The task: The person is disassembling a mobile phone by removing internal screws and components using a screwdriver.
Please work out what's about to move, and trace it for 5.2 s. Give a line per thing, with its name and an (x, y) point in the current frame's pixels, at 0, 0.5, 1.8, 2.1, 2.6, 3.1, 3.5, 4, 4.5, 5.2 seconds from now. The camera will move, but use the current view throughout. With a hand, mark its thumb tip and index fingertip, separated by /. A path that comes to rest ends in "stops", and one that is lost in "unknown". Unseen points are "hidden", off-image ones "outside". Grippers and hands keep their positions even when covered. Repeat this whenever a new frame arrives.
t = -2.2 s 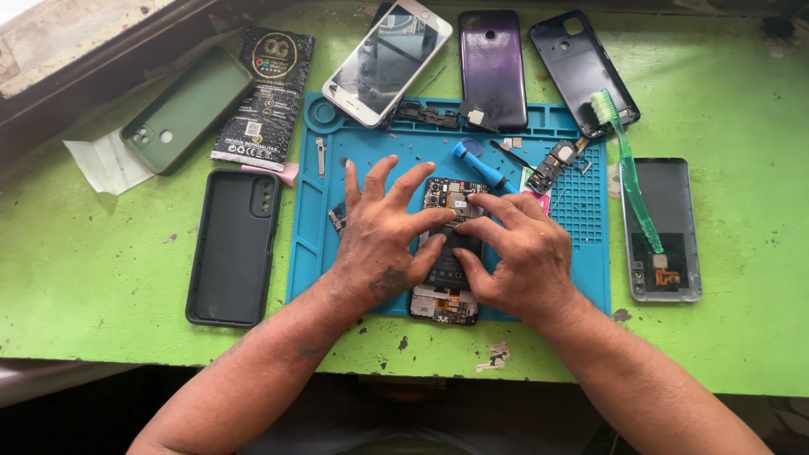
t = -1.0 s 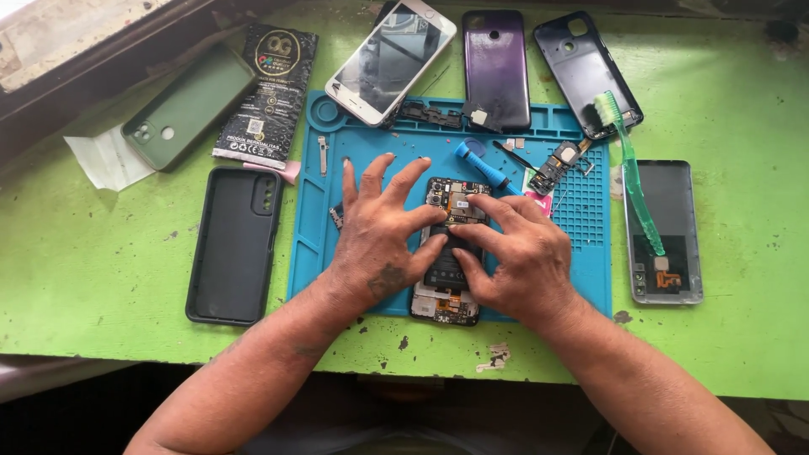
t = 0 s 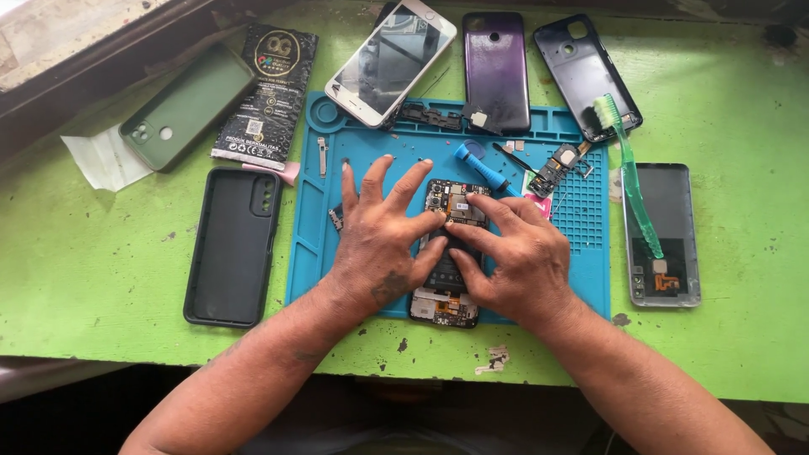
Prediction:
black phone motherboard cover: (336, 219) (336, 219) (336, 219) (336, 219) (336, 219) (336, 219) (336, 219) (336, 219) (336, 219) (372, 236)
left hand: (440, 240)/(440, 226) (441, 239)/(441, 225) (446, 254)/(449, 197) (441, 285)/(449, 214) (442, 281)/(443, 238) (442, 281)/(443, 238) (427, 282)/(459, 188) (341, 170)/(360, 115) (381, 177)/(397, 146) (381, 260)/(398, 196)
right hand: (456, 248)/(453, 228) (455, 249)/(454, 233) (479, 232)/(476, 229) (499, 216)/(494, 212) (491, 218)/(488, 216) (494, 214)/(490, 210) (499, 209)/(497, 203) (511, 192)/(504, 187) (510, 187)/(508, 182) (511, 183)/(506, 177)

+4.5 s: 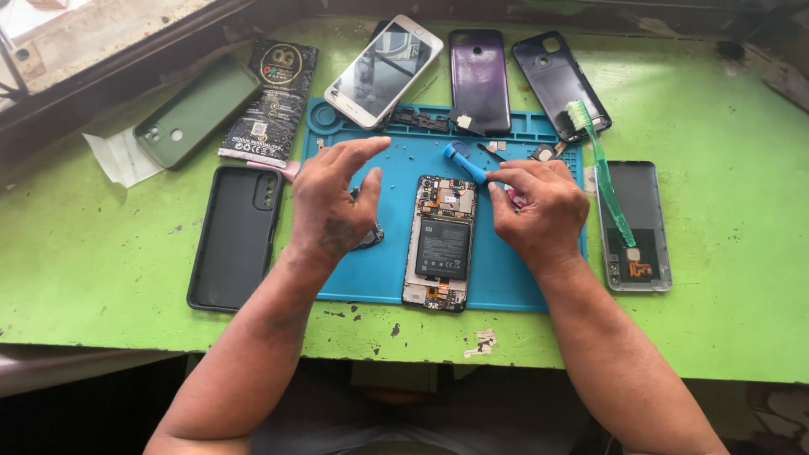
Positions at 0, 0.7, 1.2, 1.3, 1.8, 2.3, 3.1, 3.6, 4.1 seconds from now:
black phone motherboard cover: (368, 227) (367, 227) (374, 213) (385, 206) (456, 190) (459, 194) (448, 198) stops
left hand: (375, 170)/(389, 140) (375, 251)/(391, 190) (382, 233)/(397, 157) (395, 222)/(403, 142) (473, 192)/(475, 124) (473, 204)/(478, 134) (436, 217)/(442, 177) (438, 213)/(442, 180) (442, 214)/(441, 179)
right hand: (493, 181)/(491, 177) (494, 178)/(490, 172) (487, 182)/(486, 175) (478, 187)/(477, 179) (474, 184)/(471, 195) (488, 173)/(485, 171) (496, 173)/(492, 168) stops

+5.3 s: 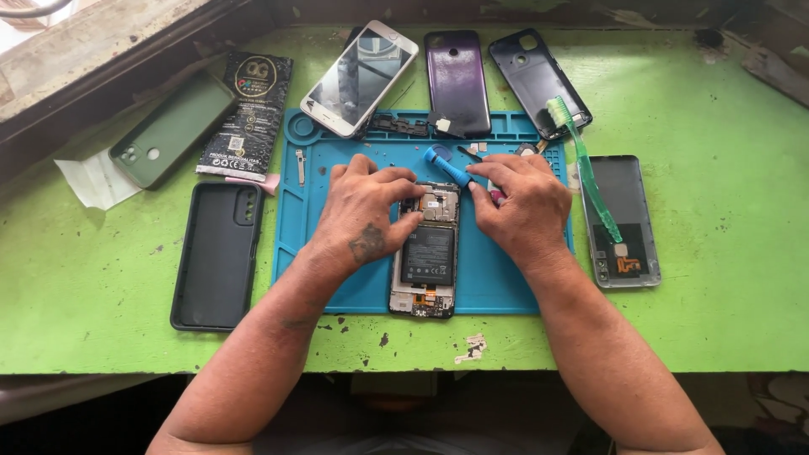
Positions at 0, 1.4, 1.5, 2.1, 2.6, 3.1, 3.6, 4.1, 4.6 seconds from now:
left hand: (420, 217)/(419, 197) (441, 220)/(434, 191) (441, 220)/(433, 191) (439, 221)/(434, 182) (409, 210)/(404, 184) (411, 210)/(404, 189) (407, 200)/(404, 189) (419, 203)/(406, 188) (421, 202)/(405, 187)
right hand: (475, 181)/(473, 167) (466, 185)/(467, 171) (466, 184)/(467, 170) (484, 201)/(455, 199) (490, 201)/(457, 200) (487, 200)/(456, 199) (490, 196)/(454, 198) (488, 197)/(456, 200) (470, 212)/(439, 215)

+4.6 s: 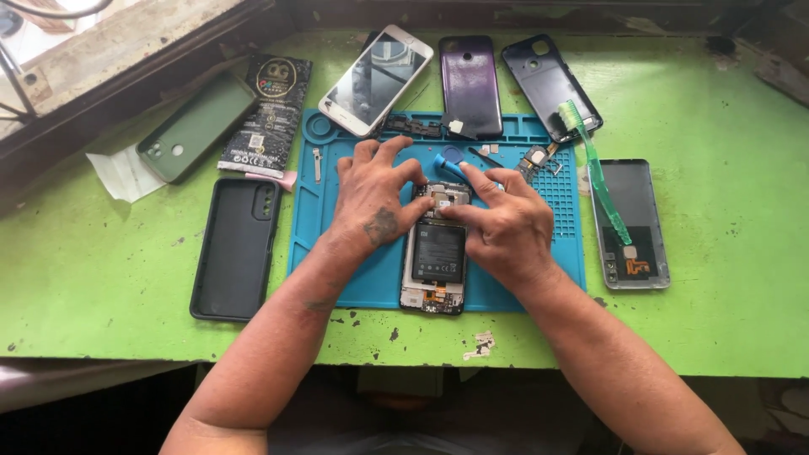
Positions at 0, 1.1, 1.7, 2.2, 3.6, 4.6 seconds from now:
left hand: (432, 201)/(416, 186) (432, 199)/(417, 188) (419, 211)/(414, 188) (422, 205)/(414, 192) (422, 210)/(419, 183) (342, 148)/(333, 101)
right hand: (480, 211)/(449, 213) (474, 209)/(450, 215) (473, 207)/(450, 214) (481, 200)/(454, 207) (499, 176)/(483, 170) (482, 185)/(470, 164)

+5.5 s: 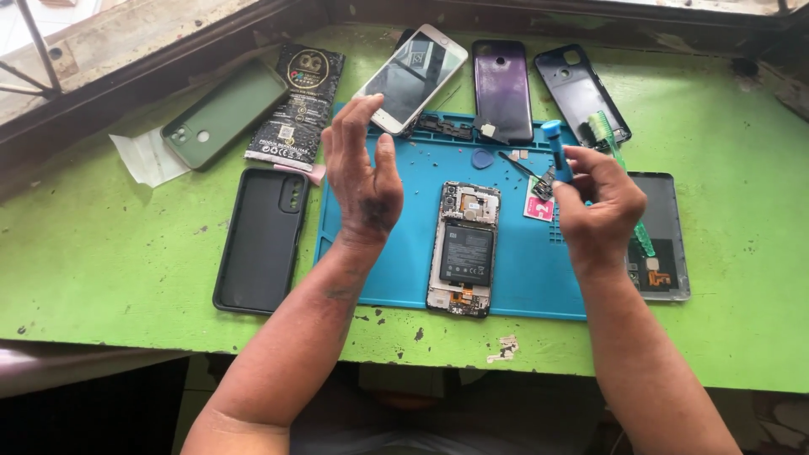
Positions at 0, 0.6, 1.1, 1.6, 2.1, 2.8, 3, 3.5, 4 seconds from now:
blue precision screwdriver: (560, 162) (558, 130) (485, 132) (475, 144) (465, 150) (519, 131) (517, 132) (526, 129) (534, 127)
left hand: (382, 138)/(384, 98) (381, 137)/(382, 96) (378, 133)/(376, 92) (368, 130)/(363, 86) (368, 130)/(363, 85) (457, 183)/(462, 165) (460, 180)/(462, 168) (456, 169)/(455, 168) (454, 171)/(453, 169)
right hand: (560, 182)/(563, 151) (558, 130)/(569, 107) (498, 131)/(532, 83) (488, 140)/(519, 101) (470, 149)/(497, 109) (543, 118)/(571, 90) (541, 119)/(568, 90) (550, 117)/(586, 84) (542, 123)/(600, 81)

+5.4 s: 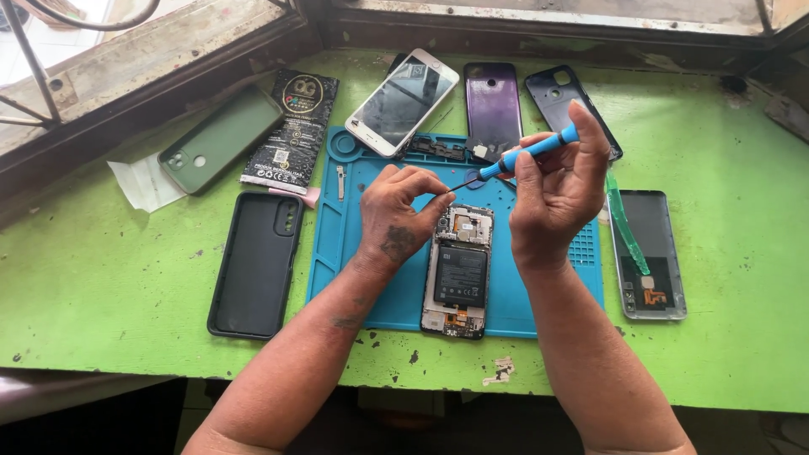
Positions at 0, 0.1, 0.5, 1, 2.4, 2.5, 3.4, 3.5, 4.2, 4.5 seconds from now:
blue precision screwdriver: (511, 161) (510, 161) (501, 165) (501, 164) (538, 176) (537, 178) (529, 179) stops
left hand: (448, 195)/(445, 195) (448, 194)/(445, 195) (446, 195)/(443, 197) (446, 196)/(444, 198) (480, 246)/(483, 216) (479, 245)/(483, 216) (474, 234)/(476, 224) stops
right hand: (525, 150)/(575, 110) (521, 152)/(571, 111) (509, 159)/(557, 117) (506, 160)/(559, 116) (543, 170)/(585, 126) (542, 172)/(581, 127) (532, 172)/(563, 130) (530, 172)/(562, 129) (531, 177)/(556, 136) (533, 174)/(554, 136)

